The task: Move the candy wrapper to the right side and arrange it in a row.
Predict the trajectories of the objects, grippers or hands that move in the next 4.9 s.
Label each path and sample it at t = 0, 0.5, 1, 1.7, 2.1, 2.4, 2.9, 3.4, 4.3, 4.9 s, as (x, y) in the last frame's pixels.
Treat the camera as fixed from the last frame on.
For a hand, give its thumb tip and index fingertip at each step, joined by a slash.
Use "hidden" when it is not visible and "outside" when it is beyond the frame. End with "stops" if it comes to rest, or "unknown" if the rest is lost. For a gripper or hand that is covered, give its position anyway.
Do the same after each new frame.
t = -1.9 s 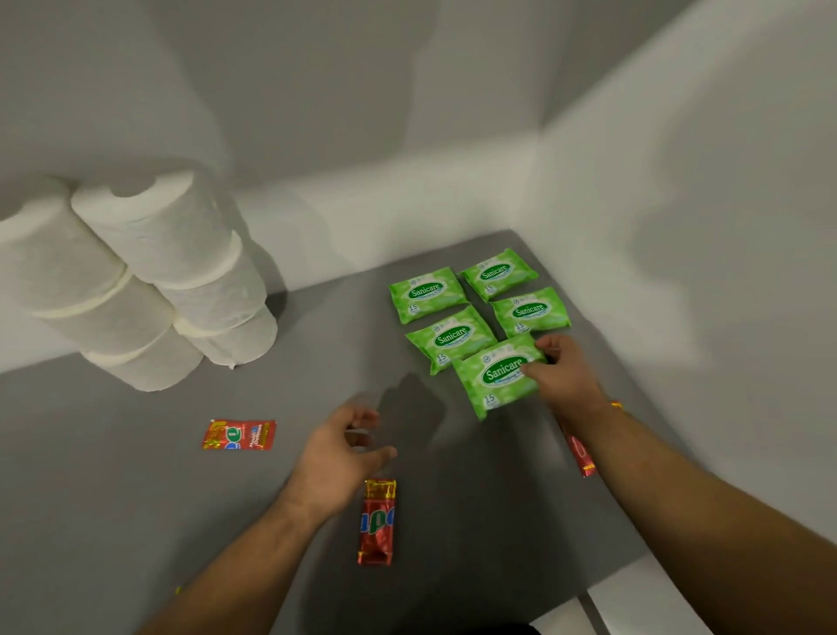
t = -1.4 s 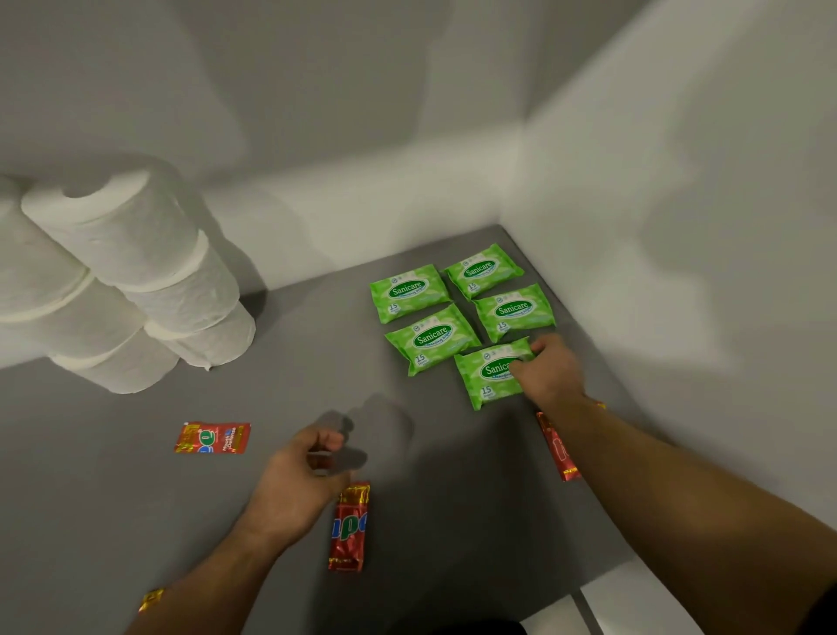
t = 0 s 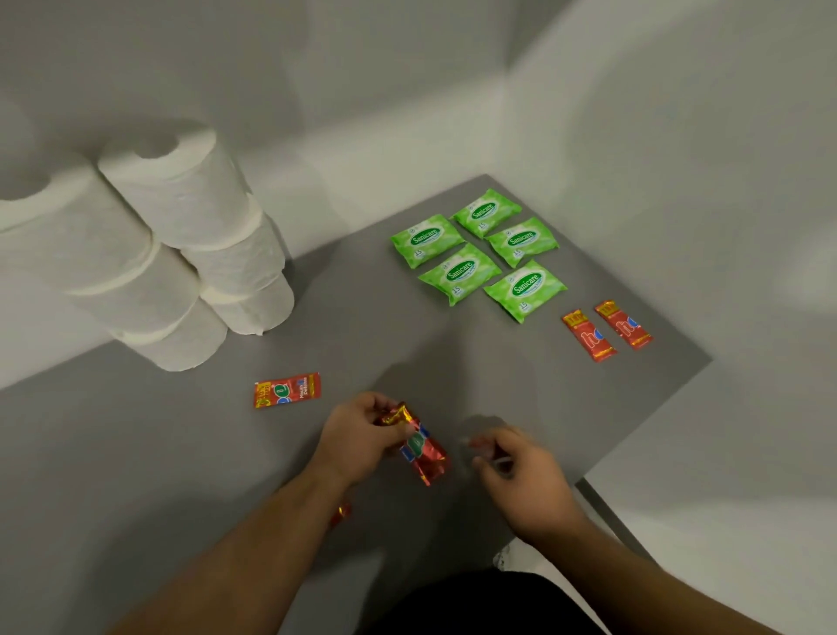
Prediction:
red candy wrapper: (417, 445) (520, 398) (574, 349) (569, 347) (578, 355) stops
red candy wrapper: (288, 389) (288, 389) (288, 389) (288, 389) (293, 389) (291, 387) (446, 399) (545, 376) (551, 375) (555, 375)
red candy wrapper: (340, 515) (340, 515) (340, 515) (340, 515) (340, 515) (340, 515) (340, 515) (340, 515) (340, 515) (309, 504)
left hand: (410, 429)/(399, 412) (493, 405)/(477, 381) (476, 438)/(466, 420) (441, 439)/(434, 422) (272, 403)/(273, 372) (273, 401)/(273, 385) (432, 395)/(431, 369) (423, 418)/(424, 393) (333, 451)/(339, 433) (296, 524)/(294, 508)
right hand: (475, 458)/(467, 448) (532, 407)/(530, 394) (590, 359)/(574, 351) (573, 373)/(563, 368) (477, 439)/(469, 435) (467, 442)/(461, 436) (465, 400)/(453, 387) (564, 372)/(555, 367) (508, 379)/(504, 379) (454, 421)/(448, 417)

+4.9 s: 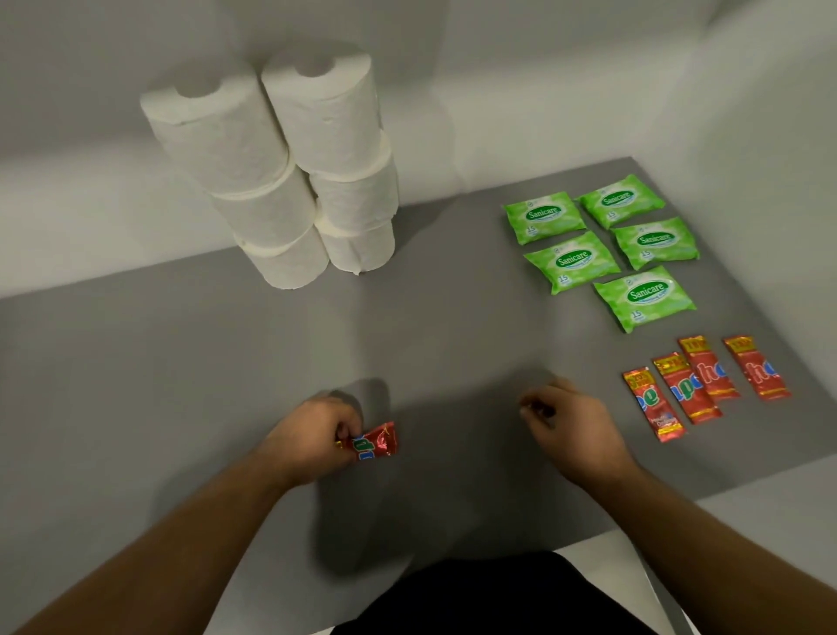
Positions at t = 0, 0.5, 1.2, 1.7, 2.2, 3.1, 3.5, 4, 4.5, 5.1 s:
red candy wrapper: (757, 367) (757, 367) (757, 367) (757, 367) (757, 367) (760, 358) (771, 360) (801, 368) stops
red candy wrapper: (709, 367) (709, 367) (709, 367) (709, 367) (709, 367) (709, 367) (709, 367) (711, 366) (723, 378) (732, 371)
red candy wrapper: (368, 444) (519, 391) (610, 411) (612, 404) (632, 398) stops
left hand: (350, 457)/(352, 442) (504, 395)/(513, 362) (511, 404)/(519, 387) (514, 432)/(523, 414) (513, 446)/(524, 427) (696, 412)/(689, 390) (693, 418)/(685, 392) (713, 412)/(695, 375) (699, 423)/(689, 385) (700, 422)/(691, 386)
right hand: (526, 413)/(521, 407) (541, 399)/(537, 387) (620, 416)/(617, 397) (618, 408)/(614, 393) (655, 436)/(653, 419) (767, 386)/(751, 351) (776, 389)/(763, 348) (743, 385)/(728, 364) (741, 396)/(727, 365) (742, 397)/(733, 361)

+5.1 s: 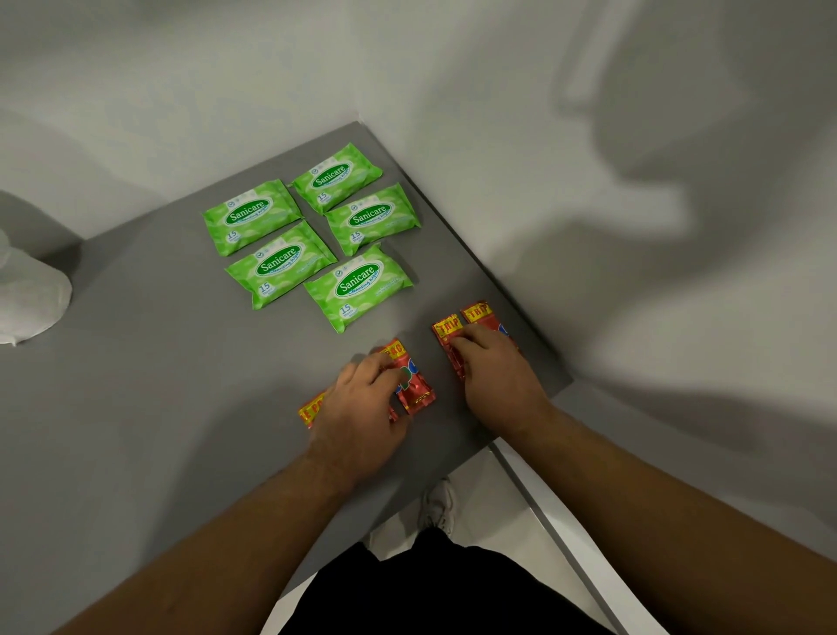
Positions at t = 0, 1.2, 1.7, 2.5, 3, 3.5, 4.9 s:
red candy wrapper: (409, 377) (414, 363) stops
red candy wrapper: (376, 398) (376, 398) (376, 398) (362, 395) (383, 380) (382, 382) (383, 389)
red candy wrapper: (313, 411) (313, 411) (313, 411) (313, 411) (339, 427) (348, 423) (349, 408)
left hand: (407, 415)/(400, 376) (384, 438)/(366, 395) (384, 435)/(367, 391) (337, 459)/(325, 421) (349, 456)/(336, 414) (357, 450)/(345, 410) (330, 453)/(330, 411)
right hand: (461, 368)/(453, 331) (429, 394)/(413, 355) (430, 391)/(415, 350) (379, 418)/(362, 384) (401, 405)/(385, 372) (402, 408)/(385, 373) (369, 437)/(352, 398)

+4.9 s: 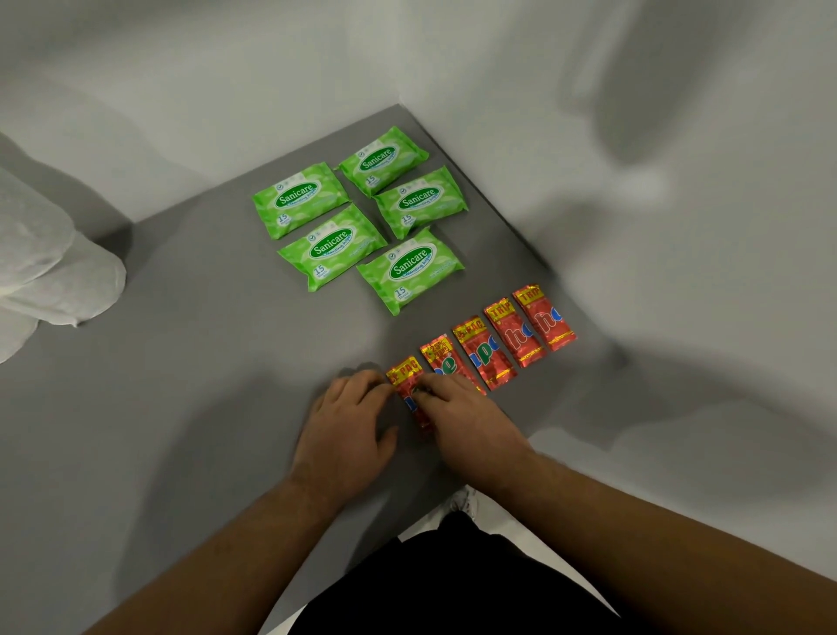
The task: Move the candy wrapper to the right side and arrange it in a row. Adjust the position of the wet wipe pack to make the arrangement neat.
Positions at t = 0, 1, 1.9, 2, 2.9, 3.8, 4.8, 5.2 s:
green wet wipe pack: (299, 199) (299, 199) (279, 181) (278, 179) (287, 178) stops
green wet wipe pack: (383, 160) (383, 160) (383, 160) (383, 160) (372, 159) (366, 137) stops
green wet wipe pack: (332, 245) (332, 245) (332, 245) (332, 245) (332, 245) (332, 245) (325, 246) (318, 232)
red candy wrapper: (411, 388) (427, 396) stops
left hand: (393, 431)/(389, 391) (262, 287)/(244, 270) (226, 243)/(204, 221) stops
right hand: (429, 416)/(410, 379) (355, 294)/(349, 278) (274, 201)/(280, 181) (274, 199)/(278, 175) (369, 172)/(362, 157) (346, 146)/(352, 128) (305, 264)/(323, 241) (295, 244)/(318, 215)

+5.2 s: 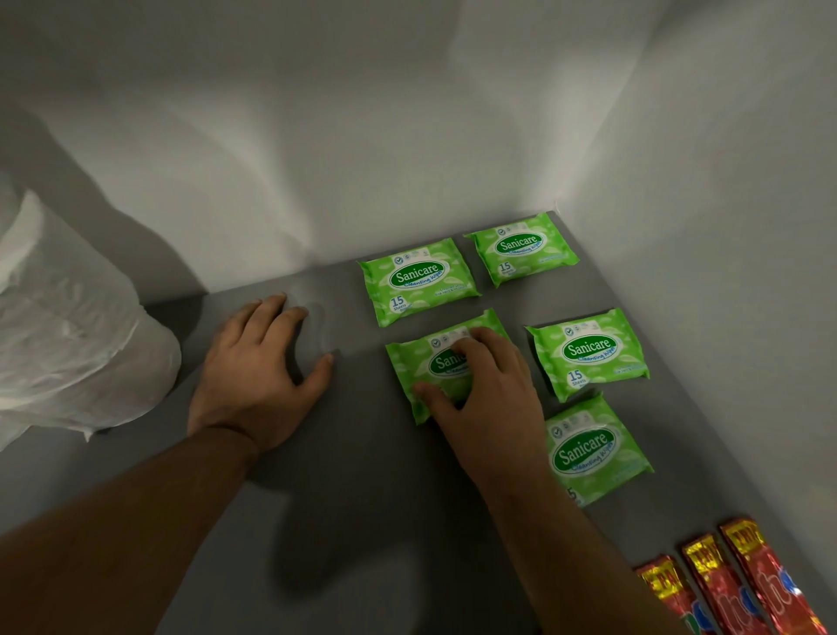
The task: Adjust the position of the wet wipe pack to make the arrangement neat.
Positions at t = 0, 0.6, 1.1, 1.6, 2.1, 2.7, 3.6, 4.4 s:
green wet wipe pack: (588, 453) (588, 453) (588, 453) (588, 453) (588, 453) (597, 464) (563, 429) (564, 432)
green wet wipe pack: (588, 352) (588, 352) (585, 345) (570, 312) stops
right hand: (424, 382)/(457, 344) (422, 374)/(457, 331) (563, 366)/(572, 339) (548, 329)/(558, 296) (546, 332)/(557, 298) (552, 482)/(574, 458) (519, 452)/(560, 406) (535, 456)/(566, 417)

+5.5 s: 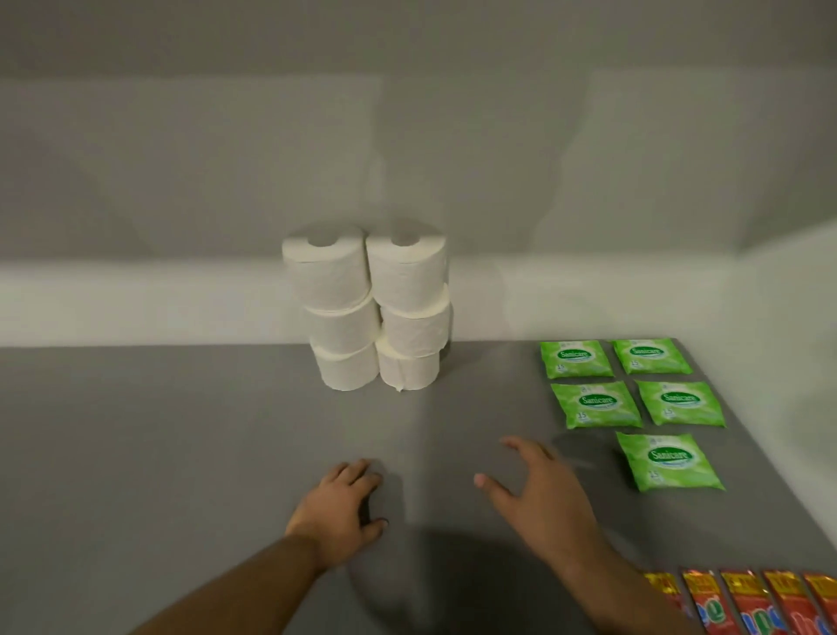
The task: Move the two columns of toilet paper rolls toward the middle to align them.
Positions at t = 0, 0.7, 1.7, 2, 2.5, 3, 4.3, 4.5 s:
column of toilet paper rolls: (336, 312) (322, 297) (382, 369) (401, 406) (382, 408) (390, 405) (377, 412) (374, 411)
column of toilet paper rolls: (411, 309) (401, 299) (480, 390) (507, 439) (489, 441) (488, 440) (475, 445) (473, 445)
left hand: (385, 521)/(380, 473) (353, 348)/(323, 301) (413, 432)/(399, 362) (429, 475)/(416, 389) (418, 454)/(393, 372) (430, 456)/(404, 382) (430, 406)/(396, 321) (430, 407)/(394, 322)
right hand: (477, 482)/(503, 446) (392, 345)/(446, 313) (457, 451)/(520, 405) (473, 502)/(553, 446) (474, 485)/(549, 439) (468, 483)/(545, 441) (481, 430)/(594, 383) (478, 431)/(598, 383)

